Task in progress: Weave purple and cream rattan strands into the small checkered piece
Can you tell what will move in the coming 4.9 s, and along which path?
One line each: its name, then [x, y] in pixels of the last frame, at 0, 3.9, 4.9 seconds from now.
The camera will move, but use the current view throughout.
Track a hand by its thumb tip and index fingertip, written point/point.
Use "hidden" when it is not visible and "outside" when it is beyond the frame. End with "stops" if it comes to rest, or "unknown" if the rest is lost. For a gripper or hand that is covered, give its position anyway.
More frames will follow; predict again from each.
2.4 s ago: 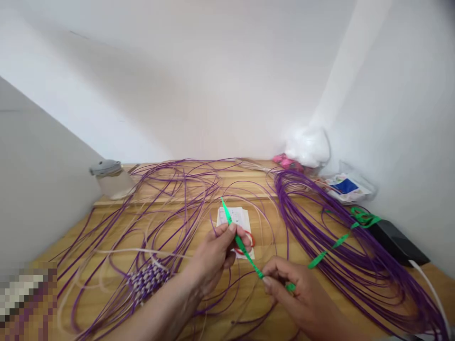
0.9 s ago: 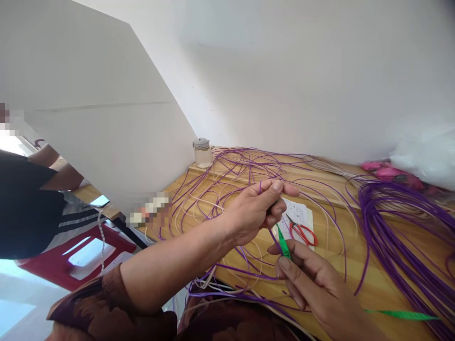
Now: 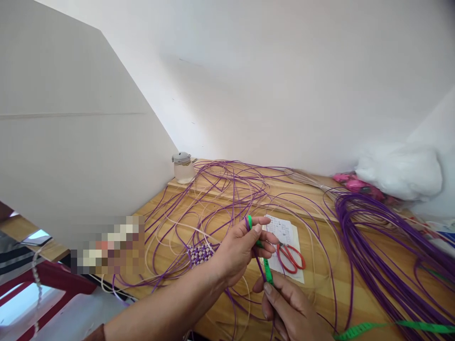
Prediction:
green measuring tape: [268, 274] [311, 277] [315, 260]
single purple rattan strand: [259, 262] [254, 267] [278, 262]
left hand: [266, 224]/[269, 222] [237, 218]/[245, 214] [285, 264]/[287, 288]
right hand: [262, 282]/[257, 292] [350, 257]/[343, 252] [336, 242]/[329, 240]

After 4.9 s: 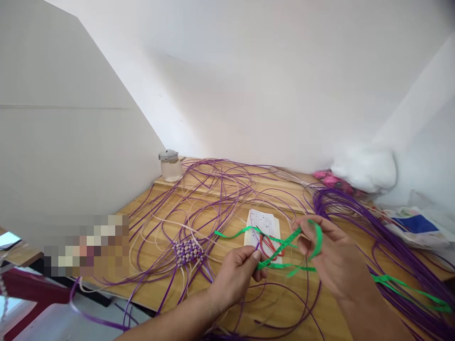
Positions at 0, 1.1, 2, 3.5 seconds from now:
green measuring tape: [288, 242] [322, 261] [295, 259] [254, 253]
single purple rattan strand: [257, 248] [268, 247] [263, 249] [253, 238]
left hand: [263, 249]/[265, 270] [273, 245]/[272, 265] [270, 251]/[272, 263] [254, 239]/[258, 244]
right hand: [304, 225]/[299, 224] [272, 248]/[269, 242] [263, 259]/[264, 246] [247, 266]/[250, 266]

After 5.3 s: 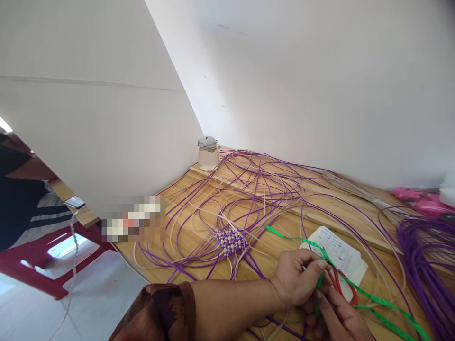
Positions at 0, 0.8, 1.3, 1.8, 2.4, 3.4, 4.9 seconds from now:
green measuring tape: [327, 265] [392, 310] [415, 323] outside outside outside outside
red-handled scissors: [339, 280] [339, 280] [339, 280] [331, 275] [330, 276] [345, 283] [350, 281]
single purple rattan strand: [318, 270] [322, 274] [316, 269] [323, 273] [328, 280] [334, 277] [380, 310]
left hand: [323, 261]/[327, 270] [336, 274]/[329, 274] [327, 266]/[321, 269] [327, 298]/[336, 307] [321, 300]/[335, 313] [325, 300]/[341, 315] [397, 296]/[386, 300]

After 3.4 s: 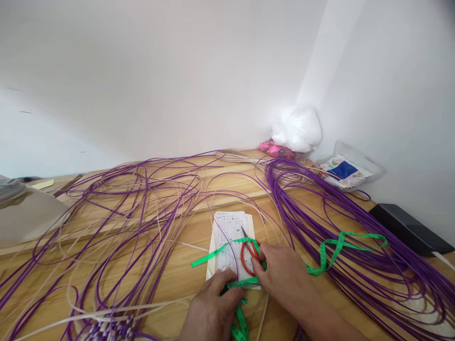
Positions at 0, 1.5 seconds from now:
green measuring tape: [309, 269] [314, 336]
red-handled scissors: [250, 249] [264, 297]
single purple rattan strand: [235, 260] outside
left hand: [232, 297]/[247, 297] [224, 320]/[236, 304]
right hand: [258, 256]/[263, 261] outside

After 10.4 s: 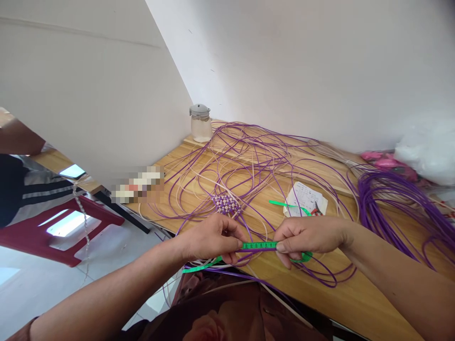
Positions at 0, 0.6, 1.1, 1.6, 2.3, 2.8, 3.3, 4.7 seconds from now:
green measuring tape: [259, 245] [258, 244] [261, 242] [269, 241] [281, 240] [405, 179] [391, 213] outside
single purple rattan strand: [259, 250] [259, 249] [261, 247] [265, 246] [271, 246] [261, 240] [281, 238] [305, 225]
left hand: [247, 249]/[248, 248] [247, 248]/[244, 247] [250, 247]/[247, 246] [254, 245]/[250, 245] [260, 244]/[257, 247] [254, 240]/[249, 245] [283, 235]/[274, 238] [311, 223]/[301, 227]
right hand: [277, 251]/[290, 271] [275, 250]/[289, 268] [276, 247]/[288, 266] [282, 248]/[290, 267] [286, 248]/[289, 265] unknown

